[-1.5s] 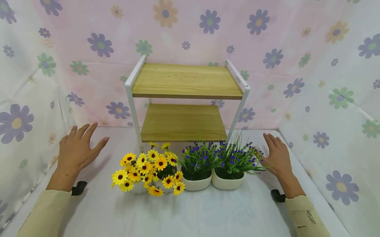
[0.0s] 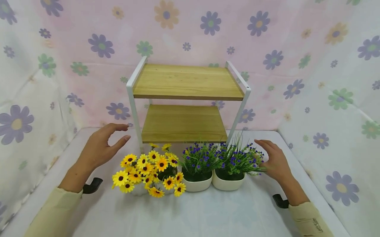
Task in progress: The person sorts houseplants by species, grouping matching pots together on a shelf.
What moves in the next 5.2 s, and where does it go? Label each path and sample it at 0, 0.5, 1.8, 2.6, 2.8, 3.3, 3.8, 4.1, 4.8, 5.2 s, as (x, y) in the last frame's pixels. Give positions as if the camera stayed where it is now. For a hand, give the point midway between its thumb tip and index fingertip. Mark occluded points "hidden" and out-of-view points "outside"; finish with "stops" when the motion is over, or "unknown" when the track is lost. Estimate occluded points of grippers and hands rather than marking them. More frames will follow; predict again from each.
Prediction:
purple flowers in cream oval pot: (230, 169) (230, 169) (230, 169) (232, 168) (236, 166) (240, 162) (245, 154) (248, 148) (250, 111) (234, 76)
left hand: (125, 133) (134, 139) stops
right hand: (254, 150) (244, 158) (231, 171) (233, 171) (236, 168) (242, 163) (249, 153) (253, 147) (254, 118) (237, 88)

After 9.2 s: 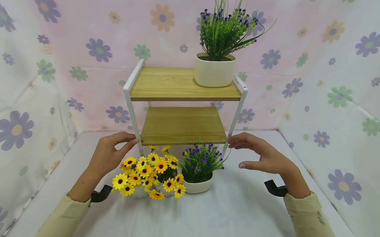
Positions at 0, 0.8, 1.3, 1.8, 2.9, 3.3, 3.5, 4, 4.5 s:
purple flowers in cream oval pot: (198, 171) (198, 171) (198, 171) (198, 172) (205, 153) (204, 142) (202, 135) (189, 114) (176, 73)
right hand: (231, 153) (209, 173) (198, 170) (198, 171) (207, 157) (211, 145) (209, 138) (196, 120) (183, 91)

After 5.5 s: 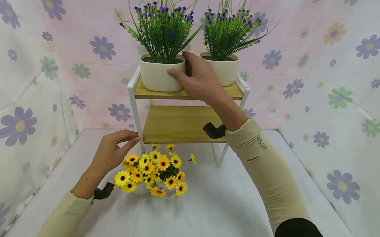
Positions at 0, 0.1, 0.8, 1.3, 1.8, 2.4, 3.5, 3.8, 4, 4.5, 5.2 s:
right hand: (172, 61) (170, 61) (172, 60) (175, 62) (180, 83) (201, 123) (185, 155) (180, 161) (176, 167) (168, 172) (163, 172)

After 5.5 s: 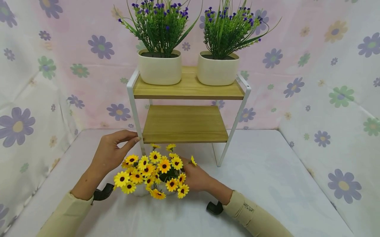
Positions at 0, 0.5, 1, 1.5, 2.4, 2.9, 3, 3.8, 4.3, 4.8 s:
yellow daisies in white pot: (170, 176) (172, 176) (178, 168) (185, 160) (197, 129) (201, 123) (202, 122) (206, 120) stops
right hand: (164, 172) (167, 171) (174, 162) (182, 156) (194, 136) (200, 123) (200, 122) (205, 118) (206, 123) (209, 130)

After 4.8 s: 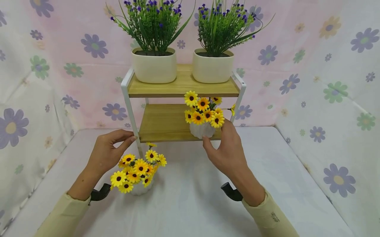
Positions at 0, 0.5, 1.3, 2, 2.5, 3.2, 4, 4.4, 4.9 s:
yellow daisies in white pot: (136, 175) (136, 175) (136, 175) (136, 175) (136, 175) (136, 175) (139, 177) (144, 168) (149, 155)
right hand: (205, 128) (194, 146) (167, 160) (149, 182) (140, 181) (130, 178) (132, 181) (135, 173) (140, 162)

